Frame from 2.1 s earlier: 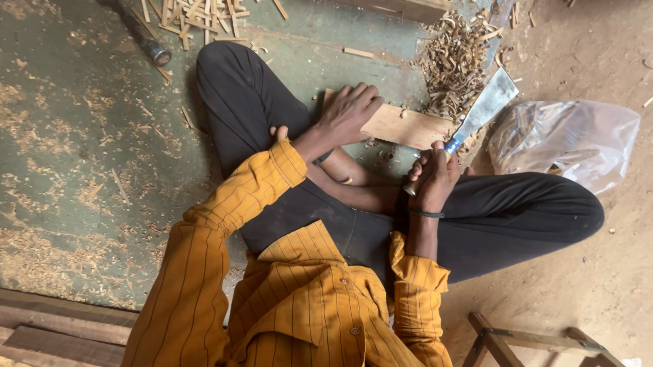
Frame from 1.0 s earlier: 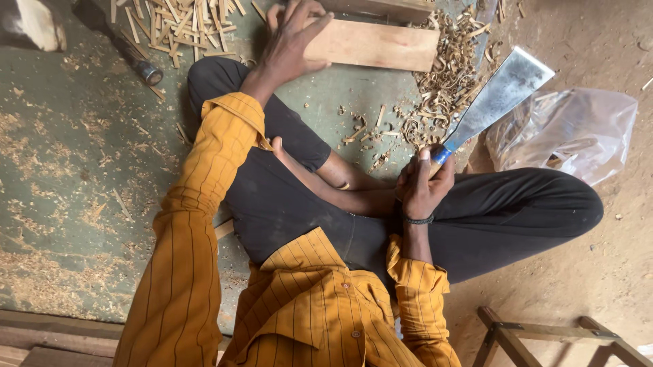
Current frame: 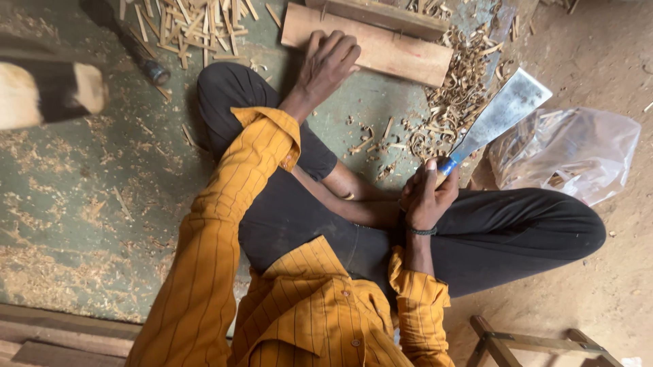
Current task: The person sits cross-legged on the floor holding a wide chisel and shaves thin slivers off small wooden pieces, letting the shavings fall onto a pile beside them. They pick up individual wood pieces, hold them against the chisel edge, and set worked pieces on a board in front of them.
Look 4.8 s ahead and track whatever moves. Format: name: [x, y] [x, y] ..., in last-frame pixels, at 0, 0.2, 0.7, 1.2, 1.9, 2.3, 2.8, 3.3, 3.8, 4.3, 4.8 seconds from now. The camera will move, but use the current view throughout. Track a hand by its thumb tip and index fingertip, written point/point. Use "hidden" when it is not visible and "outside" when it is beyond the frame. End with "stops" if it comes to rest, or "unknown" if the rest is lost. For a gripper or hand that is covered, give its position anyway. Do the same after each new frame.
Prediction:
wide chisel with blue collar: [473, 140] [467, 139] [472, 147] [475, 145] [473, 145] [475, 149] [478, 150] [478, 148] [481, 150] stops
flat pale wooden board: [366, 46] [363, 44] [366, 51] [369, 53] [314, 45] [341, 50] [362, 50] [364, 46] stops
left hand: [356, 72]/[355, 51] [351, 66]/[349, 47] [362, 68]/[366, 56] [365, 82]/[370, 27] [318, 76]/[330, 32] [342, 78]/[355, 38] [359, 79]/[366, 52] [358, 71]/[359, 47] [359, 65]/[354, 49] [362, 73]/[359, 43] [362, 64]/[362, 45]
right hand: [433, 163]/[430, 164] [429, 161]/[427, 162] [437, 164]/[434, 167] [440, 163]/[438, 165] [438, 164]/[435, 164] [442, 165]/[439, 166] [444, 165]/[440, 168] [445, 164]/[440, 167] [448, 166]/[444, 168] stops

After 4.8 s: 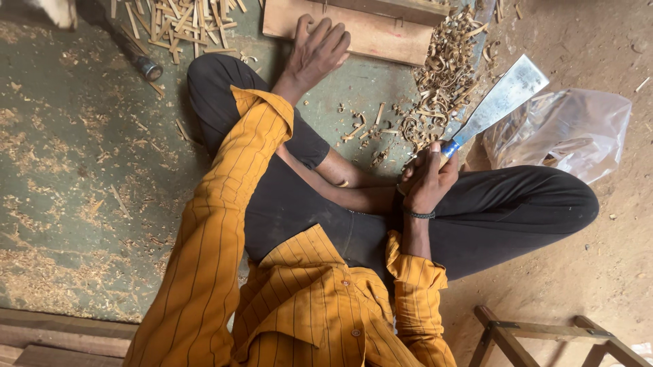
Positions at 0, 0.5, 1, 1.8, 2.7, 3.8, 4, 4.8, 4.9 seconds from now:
wide chisel with blue collar: [469, 128] [470, 128] [468, 130] [422, 117] [434, 109] [433, 115] [428, 114] stops
small thin wooden stick: hidden hidden hidden hidden outside [370, 12] [350, 50] [359, 24] [359, 23]
left hand: [345, 52]/[343, 31] [342, 44]/[348, 36] [336, 47]/[349, 34] [391, 127]/[396, 110] outside [359, 7]/outside [348, 36]/[354, 20] [357, 48]/[360, 33] [356, 47]/[360, 32]
right hand: [437, 145]/[434, 148] [438, 145]/[435, 147] [437, 146]/[433, 149] [401, 145]/[402, 142] [413, 139]/[408, 138] [414, 142]/[410, 136] [409, 140]/[405, 137] [402, 142]/[403, 136] [402, 142]/[402, 137]

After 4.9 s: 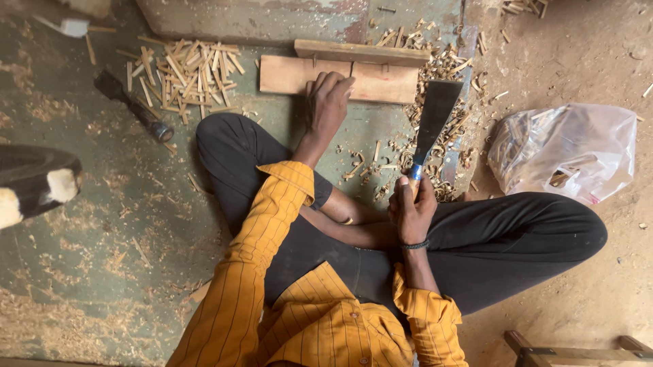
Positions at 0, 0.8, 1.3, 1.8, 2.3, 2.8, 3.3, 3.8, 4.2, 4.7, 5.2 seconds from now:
wide chisel with blue collar: [422, 151] [431, 152] [437, 153] [391, 153] [351, 149] [351, 145] [362, 136] [351, 147] [352, 140] [370, 143] [407, 159]
small thin wooden stick: [351, 71] [347, 71] [352, 71] [353, 76] [353, 76] [353, 76] [353, 76] [353, 76] [353, 76] [353, 76] [353, 99]
left hand: [351, 92]/[353, 79] [343, 86]/[343, 74] [351, 93]/[356, 78] [343, 115]/[342, 93] [351, 131]/[350, 105] [353, 129]/[354, 104] [367, 119]/[372, 95] [354, 133]/[354, 110] [353, 125]/[356, 103] [337, 95]/[340, 81] [360, 96]/[354, 95]
right hand: [404, 179]/[403, 174] [409, 181]/[408, 175] [431, 188]/[412, 168] [386, 183]/[390, 168] [358, 170]/[349, 180] [354, 164]/[349, 177] [366, 158]/[354, 169] [355, 165]/[348, 179] [354, 156]/[347, 173] [374, 167]/[358, 178] [381, 182]/[384, 189]

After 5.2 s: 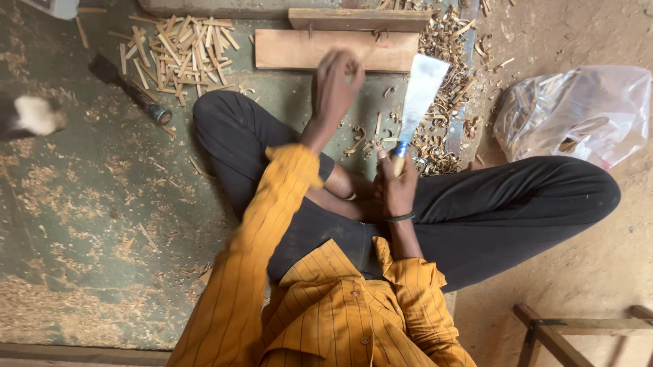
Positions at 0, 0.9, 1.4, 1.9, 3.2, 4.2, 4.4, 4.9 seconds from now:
wide chisel with blue collar: [409, 126] [430, 117] [425, 115] [396, 116] [352, 119] [340, 116] [349, 118] [353, 90]
small thin wooden stick: [352, 67] [340, 61] [344, 42] stops
left hand: [359, 65]/[353, 64] [335, 72]/[334, 64] [344, 63]/[343, 46] [337, 70]/[322, 49] [344, 97]/[344, 108] [344, 110]/[354, 118] [352, 113]/[364, 123] [359, 83]/[364, 103]
right hand: [383, 152]/[387, 160] [401, 140]/[403, 144] [398, 141]/[399, 145] [380, 143]/[382, 151] [354, 142]/[362, 118] [346, 141]/[351, 119] [352, 139]/[358, 120] [357, 116]/[363, 99]

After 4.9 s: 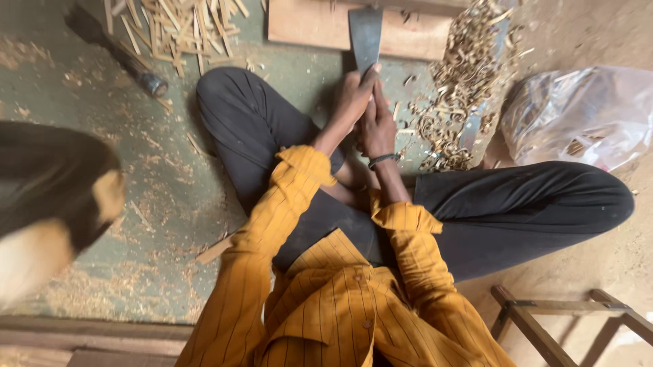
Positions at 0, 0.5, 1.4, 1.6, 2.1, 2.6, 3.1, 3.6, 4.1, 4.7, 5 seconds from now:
wide chisel with blue collar: [369, 74] [363, 99] [365, 93] [366, 94] [369, 69] [368, 74] [410, 110] [449, 138] [406, 145] [465, 131] [453, 126]
small thin wooden stick: [371, 23] [371, 23] [371, 23] [371, 23] [371, 23] [371, 23] [371, 23] [397, 70] [387, 88] [405, 124] [363, 101]
left hand: [378, 68]/[379, 89] [365, 86]/[379, 105] [371, 82]/[371, 104] [372, 85]/[369, 112] [376, 58]/[371, 89] [380, 59]/[373, 86] [377, 55]/[377, 56] [392, 75]/[388, 70] [387, 93]/[378, 87] [394, 133]/[386, 134] [353, 114]/[347, 92]
right hand: [371, 102]/[377, 84] [369, 123]/[368, 106] [370, 121]/[374, 99] [371, 121]/[374, 100] [372, 98]/[376, 76] [372, 99]/[373, 82] [410, 136]/[391, 125] [419, 157]/[422, 164] [400, 167]/[388, 176] [451, 145]/[430, 152] [438, 149]/[420, 155]

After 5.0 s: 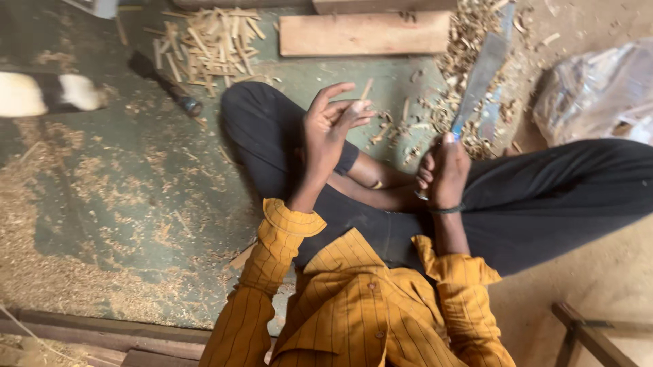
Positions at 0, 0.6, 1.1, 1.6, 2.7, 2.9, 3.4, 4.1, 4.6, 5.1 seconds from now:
wide chisel with blue collar: [464, 110] [620, 127] [396, 126] [376, 120] [387, 115] stops
clear plastic bag of wood pieces: [599, 96] [599, 96] [599, 96] [599, 96] [615, 97] [614, 100] [629, 101] [635, 95] [603, 110] [618, 111]
left hand: [358, 107]/[351, 87] [250, 50]/[242, 37] [308, 69]/[310, 61] [316, 70]/[320, 63] [249, 90]/[234, 76] [249, 91]/[233, 76] [247, 89]/[229, 76] [247, 82]/[228, 70] [247, 85]/[230, 70] [246, 89]/[228, 74]
right hand: [453, 137]/[435, 145] [625, 155]/[569, 145] [411, 146]/[419, 132] [392, 140]/[398, 123] [621, 76]/[626, 72] [609, 75]/[615, 70] [605, 22]/[614, 15] outside [608, 59]/[624, 50] [610, 86]/[632, 77]

